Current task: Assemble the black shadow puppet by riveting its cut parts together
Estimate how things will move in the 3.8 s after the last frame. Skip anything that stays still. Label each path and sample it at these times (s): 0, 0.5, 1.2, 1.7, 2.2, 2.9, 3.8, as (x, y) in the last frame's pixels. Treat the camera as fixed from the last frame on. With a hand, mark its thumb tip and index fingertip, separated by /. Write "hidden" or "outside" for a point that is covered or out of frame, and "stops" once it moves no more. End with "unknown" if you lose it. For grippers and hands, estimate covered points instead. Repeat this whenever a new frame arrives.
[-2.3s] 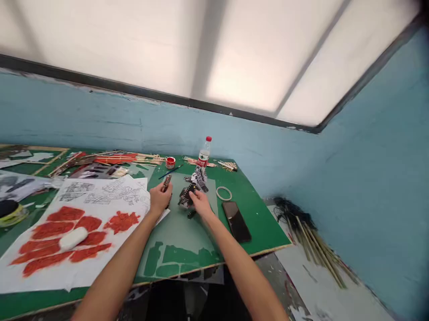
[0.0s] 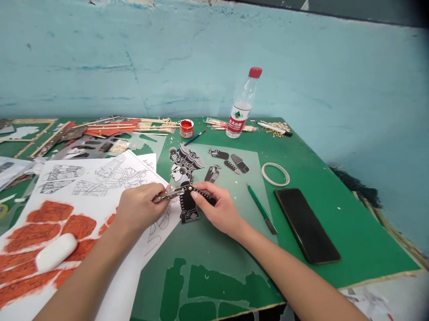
left hand: (168, 188)/(157, 203) (166, 188)/(156, 204) (162, 187)/(155, 203) (161, 187)/(157, 201) (158, 188)/(157, 200) (158, 189)/(157, 200) (160, 192)/(157, 205)

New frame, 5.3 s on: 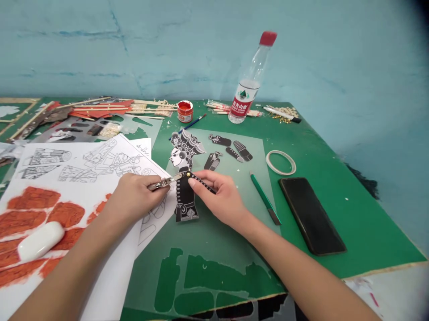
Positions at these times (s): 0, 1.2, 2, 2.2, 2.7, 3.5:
black shadow puppet with attached arm: (185, 174) (186, 177) (183, 178) (184, 178) (185, 177) (166, 253)
metal hole punch pliers: (163, 183) (164, 184) (162, 189) (162, 188) (160, 188) (147, 229)
left hand: (163, 184)/(154, 198) (161, 185)/(151, 199) (151, 175)/(144, 193) (149, 175)/(147, 192) (151, 176)/(144, 195) (142, 186)/(136, 207)
right hand: (190, 181)/(185, 181) (185, 186)/(191, 198) (187, 188)/(185, 195) (188, 189)/(185, 195) (189, 189)/(190, 188) (187, 243)/(186, 247)

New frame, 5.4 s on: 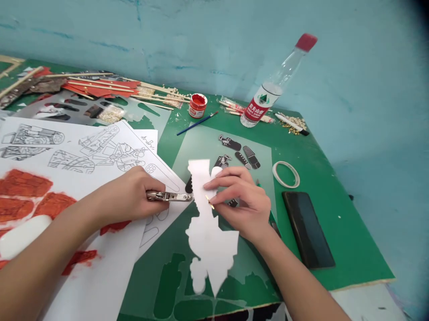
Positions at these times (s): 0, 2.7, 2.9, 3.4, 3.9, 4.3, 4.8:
black shadow puppet with attached arm: (207, 218) (200, 231) (200, 233) (199, 226) stops
metal hole punch pliers: (168, 196) (170, 211) (169, 215) stops
left hand: (162, 199)/(150, 208) (163, 212)/(147, 221) (160, 214)/(145, 221) (162, 215)/(147, 225) (164, 214)/(149, 225) (162, 214)/(146, 223) (162, 214)/(146, 223)
right hand: (210, 193)/(211, 204) (215, 210)/(222, 231) (214, 215)/(214, 233) (210, 212)/(206, 222) stops

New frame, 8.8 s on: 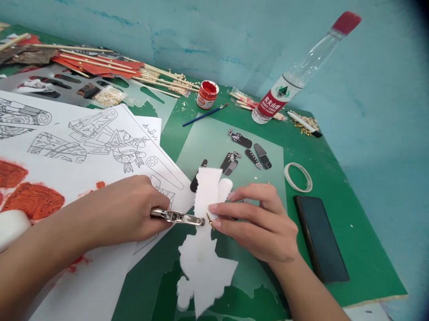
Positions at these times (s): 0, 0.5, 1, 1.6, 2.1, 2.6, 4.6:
left hand: (165, 215)/(144, 225) (164, 214)/(146, 224) (165, 214)/(146, 225) (163, 214)/(145, 225) (163, 214)/(145, 226) (161, 212)/(145, 225) (165, 208)/(156, 223)
right hand: (223, 215)/(216, 226) (223, 214)/(214, 226) (222, 216)/(214, 226) (222, 216)/(214, 228) (222, 217)/(215, 227) (224, 215)/(214, 226) (229, 205)/(248, 199)

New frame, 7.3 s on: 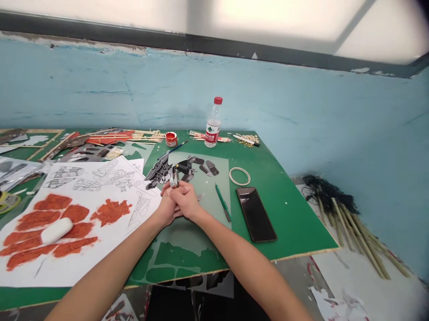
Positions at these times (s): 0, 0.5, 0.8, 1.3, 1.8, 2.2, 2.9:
black shadow puppet with attached arm: (171, 169) (172, 169) (171, 169) (167, 167) (171, 166) (176, 160) (177, 159)
metal hole punch pliers: (174, 181) (174, 180) (174, 180) (170, 178) (177, 183) (185, 186) (185, 187)
right hand: (169, 193)/(165, 190) (167, 194)/(165, 191) (166, 194)/(166, 191) (167, 184)/(162, 185) (188, 166)/(187, 175) (194, 163)/(192, 172) (196, 161)/(195, 172)

